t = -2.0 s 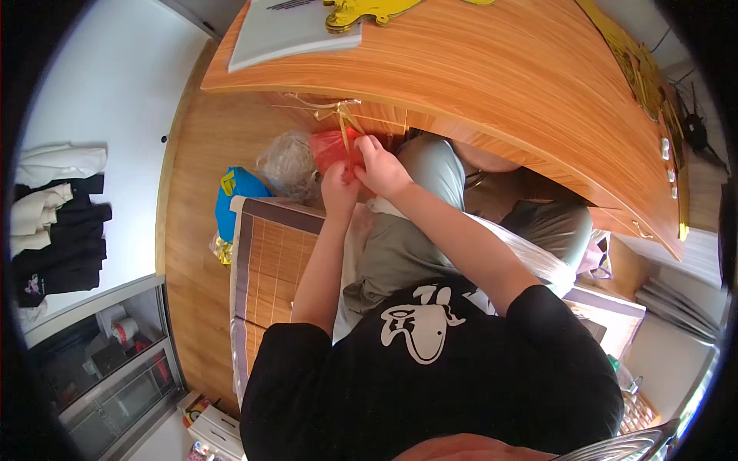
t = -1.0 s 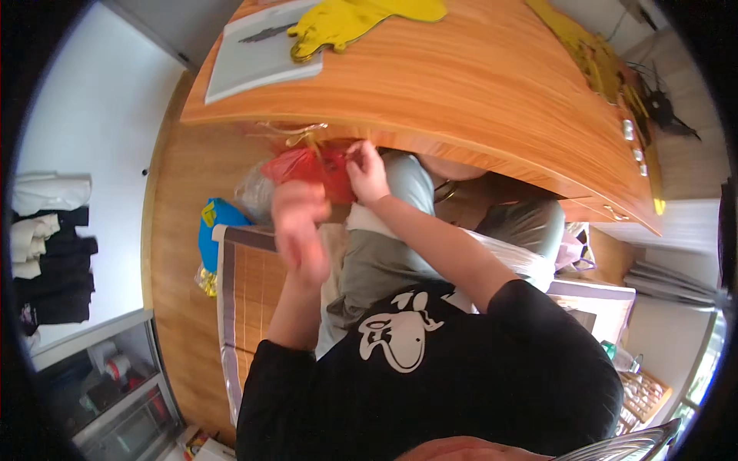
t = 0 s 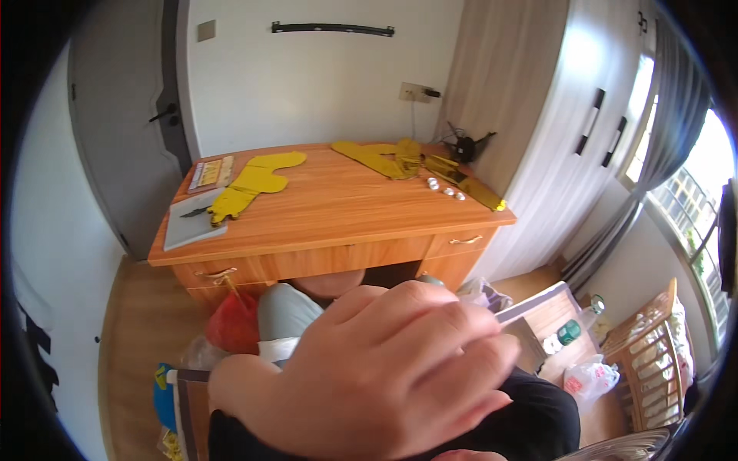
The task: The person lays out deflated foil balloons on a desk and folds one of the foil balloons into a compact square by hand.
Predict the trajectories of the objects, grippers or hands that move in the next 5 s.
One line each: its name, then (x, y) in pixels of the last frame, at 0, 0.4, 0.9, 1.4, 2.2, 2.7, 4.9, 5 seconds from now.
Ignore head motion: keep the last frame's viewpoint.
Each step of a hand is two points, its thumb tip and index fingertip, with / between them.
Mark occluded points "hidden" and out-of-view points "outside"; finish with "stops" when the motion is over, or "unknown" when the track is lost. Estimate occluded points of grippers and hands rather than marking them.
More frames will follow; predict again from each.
gold foil letter A balloon: (381, 158) (381, 158) (381, 158) (381, 158) (403, 145) stops
left hand: (460, 384)/(466, 344) outside/(561, 441) (454, 372)/(461, 348) (408, 185)/(407, 176) (411, 183)/(406, 167) stops
right hand: (365, 310)/(366, 310) (372, 327)/(374, 321) (369, 327)/(369, 323) (436, 225)/(433, 223) (429, 177)/(425, 174) (431, 170)/(431, 168) (415, 158)/(417, 155) (415, 156)/(415, 150)

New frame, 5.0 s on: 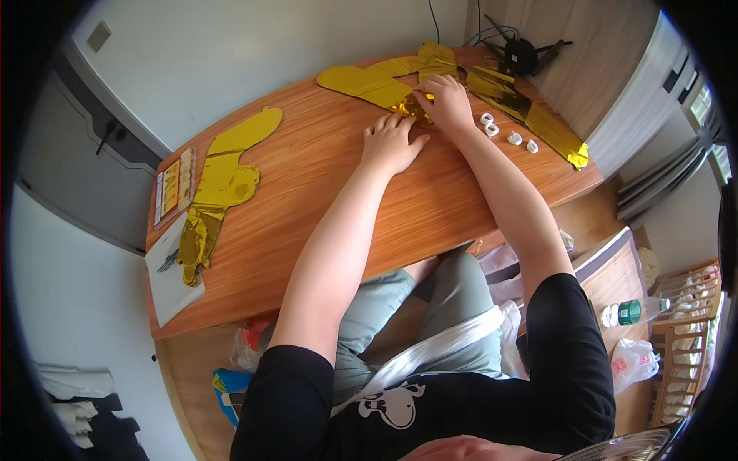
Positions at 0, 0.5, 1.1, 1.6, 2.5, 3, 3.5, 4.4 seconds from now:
gold foil letter A balloon: (394, 88) (403, 84) (412, 74) (406, 58) outside outside (518, 10) (350, 278)
left hand: (426, 139)/(408, 117) (425, 137)/(407, 115) (425, 139)/(409, 118) (424, 140)/(411, 119) (427, 141)/(414, 119) (426, 142)/(413, 120) (396, 105)/(385, 91) (317, 243)/(321, 241)
right hand: (417, 92)/(414, 82) (423, 85)/(425, 79) (427, 81)/(429, 76) (407, 31)/(412, 29) outside outside outside (347, 62)/(367, 52)

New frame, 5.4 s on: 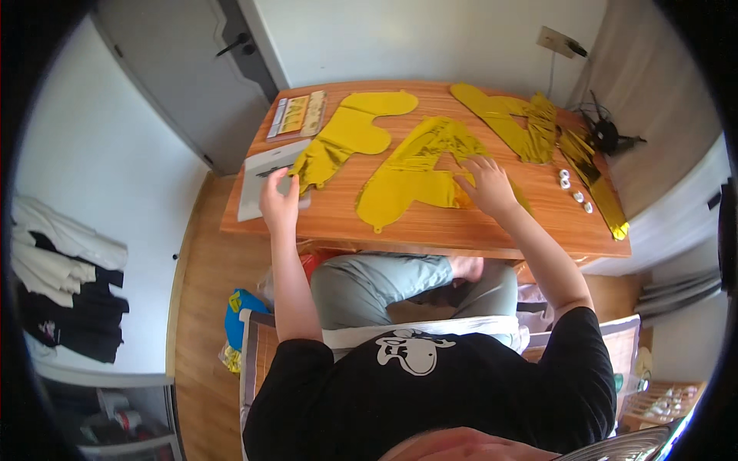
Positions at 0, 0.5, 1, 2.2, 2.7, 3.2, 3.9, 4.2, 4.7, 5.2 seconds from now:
gold foil letter F balloon: (349, 130) (347, 132) (346, 131) (471, 51) (455, 168) (457, 173) (455, 178) (457, 176) (457, 176) (450, 178)
left hand: (298, 178)/(286, 172) (309, 195)/(285, 173) (305, 196)/(283, 176) (299, 195)/(286, 183) (349, 197)/(348, 186) (371, 213)/(369, 194) (371, 214)/(368, 195) (372, 214)/(369, 195) (371, 215)/(368, 197) (366, 220)/(366, 192)
right hand: (456, 177)/(461, 162) (304, 179)/(307, 174) (299, 186)/(305, 181) (481, 66)/(474, 64) (457, 230)/(449, 219) (448, 232)/(451, 204) (467, 252)/(460, 239) (467, 247)/(465, 241) (462, 253)/(459, 237) (451, 233)/(453, 212)

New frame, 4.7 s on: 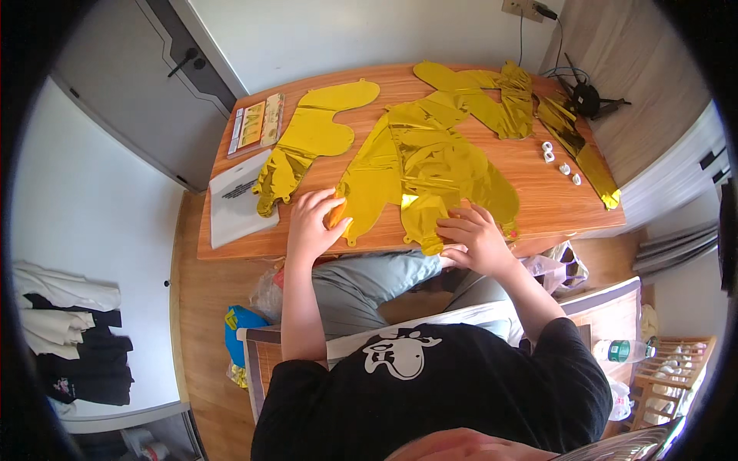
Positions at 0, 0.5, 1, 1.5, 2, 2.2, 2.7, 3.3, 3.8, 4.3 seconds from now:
gold foil letter L balloon: (578, 146) (578, 146) (578, 146) (578, 146) (578, 146) (591, 156) (594, 156) stops
left hand: (347, 219)/(341, 201) (342, 224)/(339, 195) (347, 222)/(340, 195) (344, 222)/(339, 194) (327, 198)/(328, 183) (421, 173)/(429, 160) (590, 189)/(594, 184) (596, 194)/(596, 191) stops
right hand: (448, 249)/(443, 232) (434, 228)/(434, 205) (432, 228)/(432, 202) (434, 225)/(435, 200) (588, 195)/(591, 188) (608, 197)/(611, 192) (601, 187)/(602, 187) (604, 183)/(603, 184) stops

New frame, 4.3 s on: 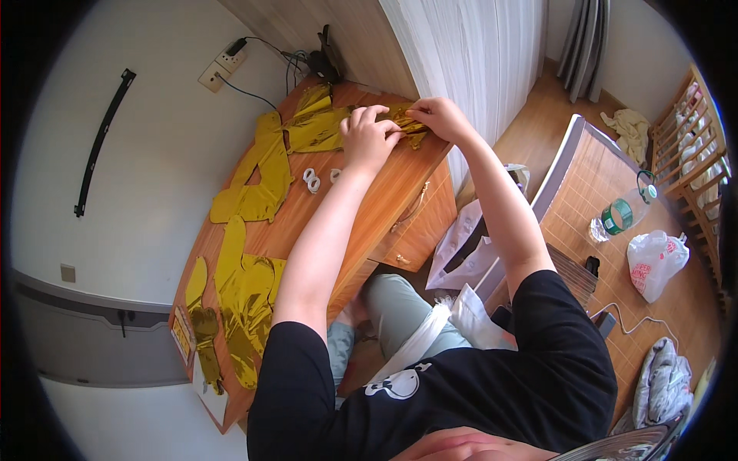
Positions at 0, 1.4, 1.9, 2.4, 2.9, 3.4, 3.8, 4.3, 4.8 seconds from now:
gold foil letter L balloon: (337, 124) (494, 44) (475, 357) (424, 345) (355, 262) (173, 242) (225, 310) (230, 313) (256, 296)
left hand: (398, 134)/(394, 131) (379, 202)/(357, 163) outside outside outside outside outside (226, 310)/(215, 294) (242, 299)/(226, 285)
right hand: (408, 113)/(410, 112) (666, 89)/(681, 87) (617, 240)/(614, 244) (477, 294)/(468, 285) (244, 150)/(263, 122) (141, 213)/(138, 197) (247, 303)/(239, 302) (275, 350)/(261, 345) (257, 279)/(250, 261)

